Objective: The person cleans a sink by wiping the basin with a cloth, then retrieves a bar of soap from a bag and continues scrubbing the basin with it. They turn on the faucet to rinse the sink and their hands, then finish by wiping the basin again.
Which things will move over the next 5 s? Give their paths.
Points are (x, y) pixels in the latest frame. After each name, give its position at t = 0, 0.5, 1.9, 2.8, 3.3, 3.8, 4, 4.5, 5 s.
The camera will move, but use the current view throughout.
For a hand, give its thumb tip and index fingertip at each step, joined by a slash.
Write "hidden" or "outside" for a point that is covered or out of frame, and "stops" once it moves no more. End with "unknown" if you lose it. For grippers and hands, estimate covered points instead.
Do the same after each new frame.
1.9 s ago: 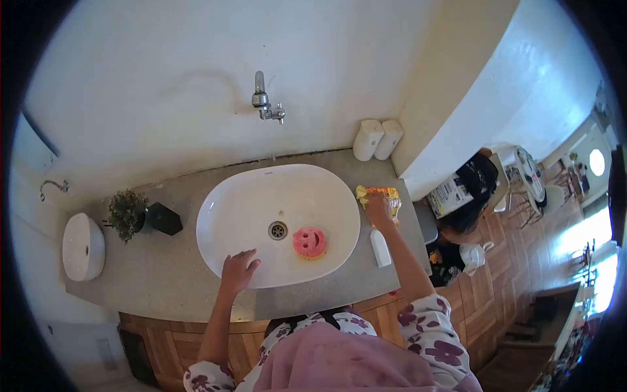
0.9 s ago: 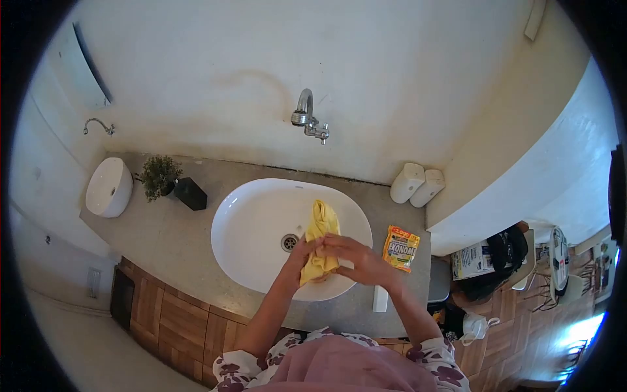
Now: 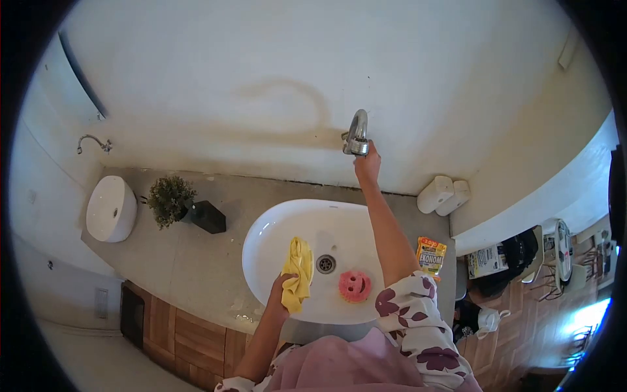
yellow cloth: (297, 272) (335, 271) (265, 214) (322, 224) (280, 273) (328, 296) (321, 223) (280, 303) (337, 222)
left hand: (292, 274)/(299, 269) (312, 284)/(315, 268) (237, 245)/(243, 237) (251, 253)/(239, 237) (249, 251)/(239, 237) (249, 251)/(243, 237) (249, 251)/(245, 238) (248, 250)/(244, 238) (245, 247)/(244, 237)
right hand: (359, 142)/(362, 147) (331, 260)/(336, 241) (260, 228)/(262, 211) (319, 230)/(325, 211) (273, 280)/(267, 271) (323, 295)/(312, 286) (315, 234)/(320, 220) (282, 308)/(273, 299) (325, 229)/(337, 213)

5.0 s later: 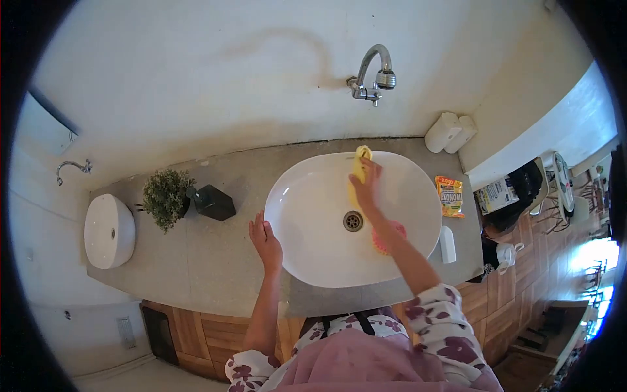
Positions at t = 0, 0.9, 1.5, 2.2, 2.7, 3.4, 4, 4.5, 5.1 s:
yellow cloth: (360, 171) (340, 283) (339, 193) (378, 271) (288, 207) (370, 255) (283, 210) (348, 287) (395, 181)
left hand: (267, 222)/(262, 212) (277, 224)/(263, 211) (279, 250)/(272, 221) (278, 247)/(271, 220) (270, 236)/(256, 225) (285, 240)/(273, 221) (275, 234)/(269, 221) (308, 242)/(303, 228) (343, 262)/(332, 249)
right hand: (348, 181)/(357, 162) (348, 283)/(329, 284) (331, 201)/(327, 187) (376, 272)/(359, 270) (288, 220)/(286, 200) (378, 257)/(361, 249) (286, 226)/(280, 210) (363, 286)/(344, 282) (394, 203)/(394, 177)

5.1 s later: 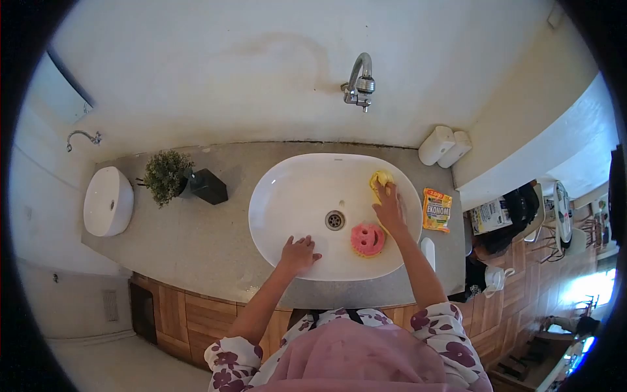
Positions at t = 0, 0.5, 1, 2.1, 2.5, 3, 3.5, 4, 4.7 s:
yellow cloth: (380, 185) (378, 202) stops
clear bag with pink trim: hidden hidden hidden (430, 282) (430, 282) (434, 279) (418, 279) stops
left hand: (319, 256)/(311, 243) (320, 259)/(316, 254) (363, 286)/(362, 276) (419, 361)/(417, 356) (455, 342)/(452, 337) (448, 306)/(446, 298) (421, 297)/(424, 288) (427, 296)/(426, 293) (426, 295)/(426, 290)
right hand: (376, 206)/(378, 182) (381, 249)/(389, 230) (395, 307)/(394, 299) (457, 351)/(457, 350) (472, 323)/(471, 320) (450, 282)/(449, 279) (423, 272)/(422, 266) (420, 276)/(419, 276) (424, 281)/(422, 275)

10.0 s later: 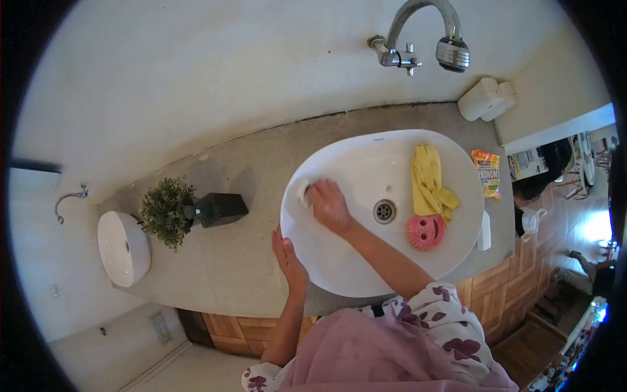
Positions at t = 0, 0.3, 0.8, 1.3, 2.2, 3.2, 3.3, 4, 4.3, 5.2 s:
white soap-like scrubbing pad: (306, 193) (323, 223) (323, 162) (373, 129) (358, 301) (353, 207) (342, 243) (381, 157) (335, 198) (360, 174)
left hand: (283, 240)/(283, 226) (285, 239)/(282, 227) (287, 239)/(279, 226) (287, 238)/(280, 226) (282, 265)/(274, 249) (314, 249)/(316, 244) (314, 248)/(316, 241) (316, 245)/(309, 226) (312, 243)/(301, 222) (303, 246)/(277, 229)
right hand: (314, 200)/(310, 193) (330, 226)/(324, 221) (335, 172)/(328, 162) (378, 142)/(375, 128) (367, 295)/(353, 300) (362, 210)/(354, 205) (353, 246)/(344, 241) (386, 167)/(385, 153) (342, 204)/(336, 193) (363, 180)/(359, 172)

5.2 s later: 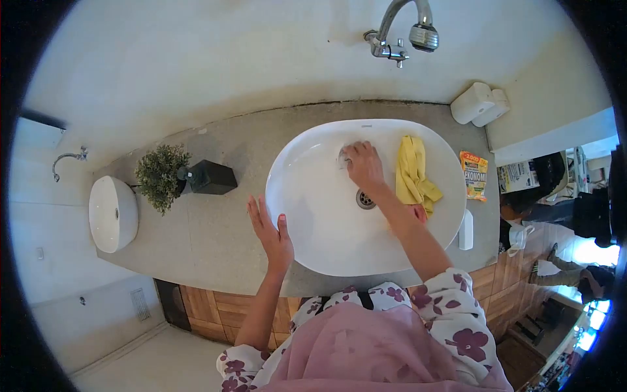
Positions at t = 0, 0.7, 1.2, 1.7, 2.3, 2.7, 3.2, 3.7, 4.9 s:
white soap-like scrubbing pad: (346, 157) (364, 198) (284, 214) (383, 249) (358, 228) (351, 138) (279, 205) (382, 241) (376, 254)
left hand: (282, 214)/(260, 197) (275, 216)/(261, 199) (271, 217)/(264, 201) (292, 225)/(275, 206) (357, 253)/(352, 234) (278, 215)/(260, 195) (269, 211)/(264, 195) (306, 215)/(297, 190) (250, 269)/(247, 257)
right hand: (348, 163)/(344, 155) (371, 211)/(366, 199) (294, 219)/(287, 206) (385, 250)/(367, 236) (354, 242)/(368, 211) (355, 153)/(361, 135) (292, 209)/(286, 201) (386, 243)/(377, 237) (373, 252)/(362, 248)

